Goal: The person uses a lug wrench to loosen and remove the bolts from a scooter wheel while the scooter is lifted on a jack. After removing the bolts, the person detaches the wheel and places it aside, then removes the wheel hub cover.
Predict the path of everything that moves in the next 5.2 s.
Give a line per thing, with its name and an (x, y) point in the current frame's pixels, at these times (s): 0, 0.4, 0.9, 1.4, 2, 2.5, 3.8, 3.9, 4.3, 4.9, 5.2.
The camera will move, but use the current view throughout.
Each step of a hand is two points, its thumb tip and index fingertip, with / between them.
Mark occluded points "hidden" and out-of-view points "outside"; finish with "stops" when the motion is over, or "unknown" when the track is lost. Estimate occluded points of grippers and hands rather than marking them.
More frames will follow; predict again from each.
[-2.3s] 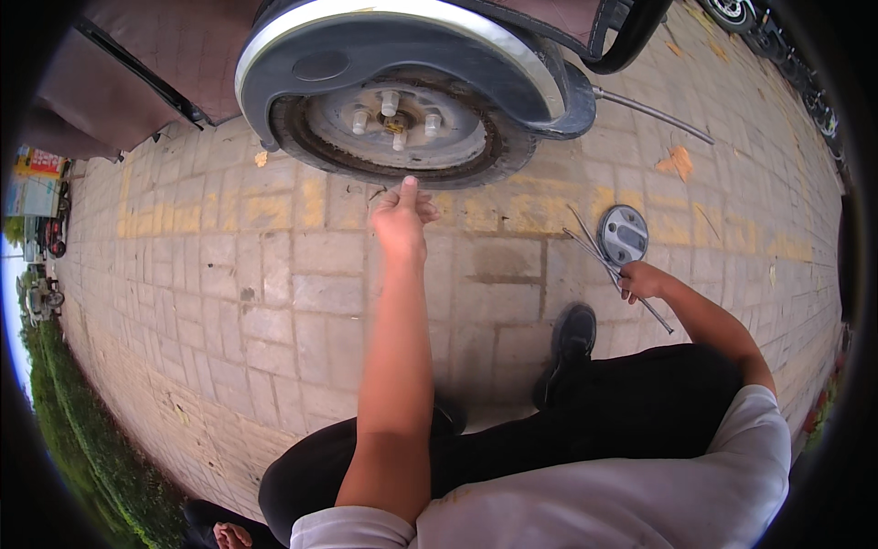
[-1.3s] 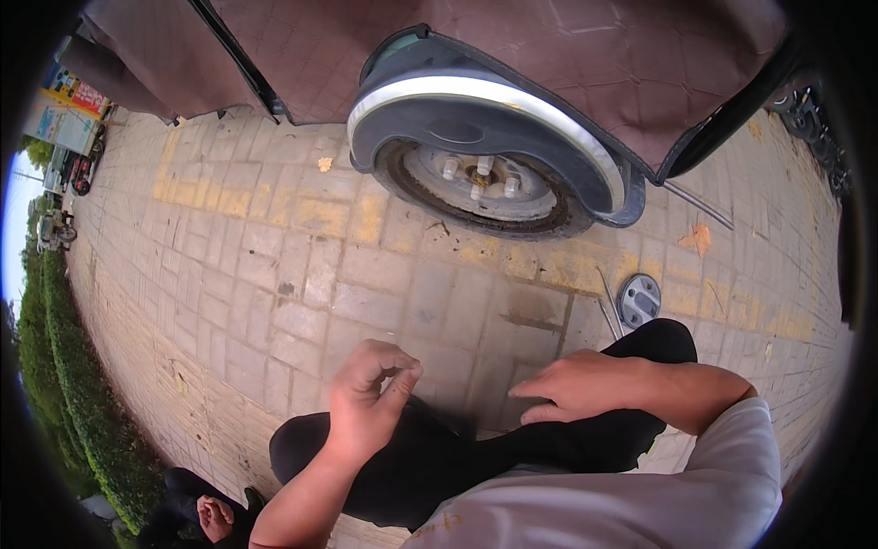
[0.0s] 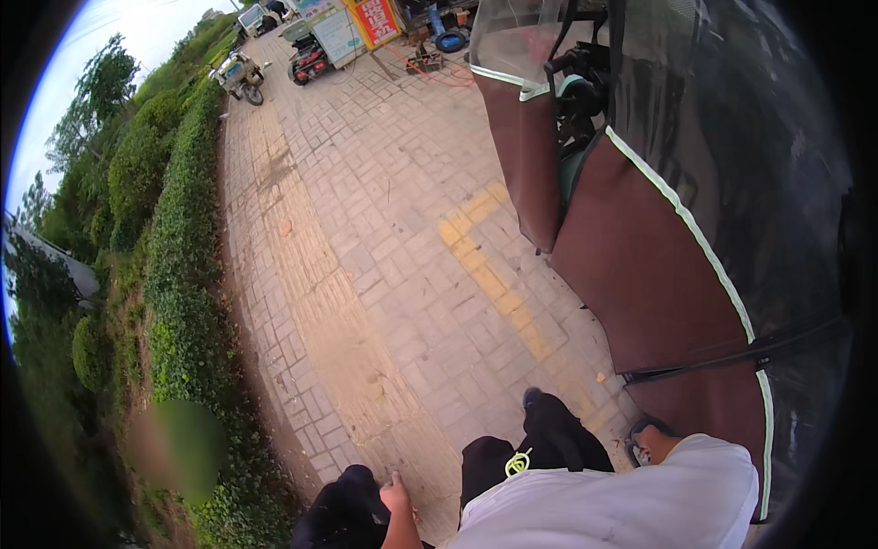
left hand: (402, 473)/(406, 484) (405, 403)/(403, 411) (347, 128)/(347, 131) (364, 129)/(363, 136) (430, 39)/(429, 44) (436, 27)/(436, 31) outside/(436, 1) outside outside outside outside
right hand: (632, 436)/(636, 442) (492, 231)/(495, 238) (450, 133)/(453, 133) (498, 85)/(499, 94) (523, 65)/(526, 70) (528, 19)/(529, 23) outside outside outside outside outside

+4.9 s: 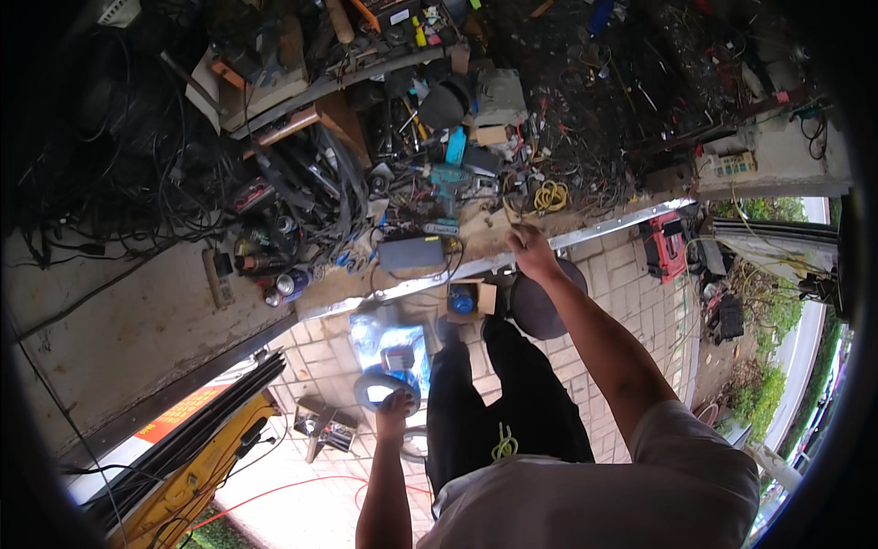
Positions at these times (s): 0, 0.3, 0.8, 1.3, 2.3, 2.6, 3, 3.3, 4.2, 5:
long metal socket: hidden hidden hidden hidden hidden hidden hidden hidden (412, 222) (361, 104)
left hand: (401, 393)/(405, 392) (416, 394)/(421, 394) (418, 347)/(420, 346) (419, 239)/(421, 245) (432, 183)/(430, 187) (426, 181)/(422, 176) (414, 162)/(417, 162) (409, 162)/(412, 161) (391, 199)/(409, 198) (364, 106)/(369, 109)
right hand: (507, 231)/(512, 226) outside outside/(451, 11) outside/(445, 4) outside/(457, 6) outside/(461, 2) outside/(462, 6) outside/(461, 4) (475, 7)/(482, 1) outside/(468, 3)

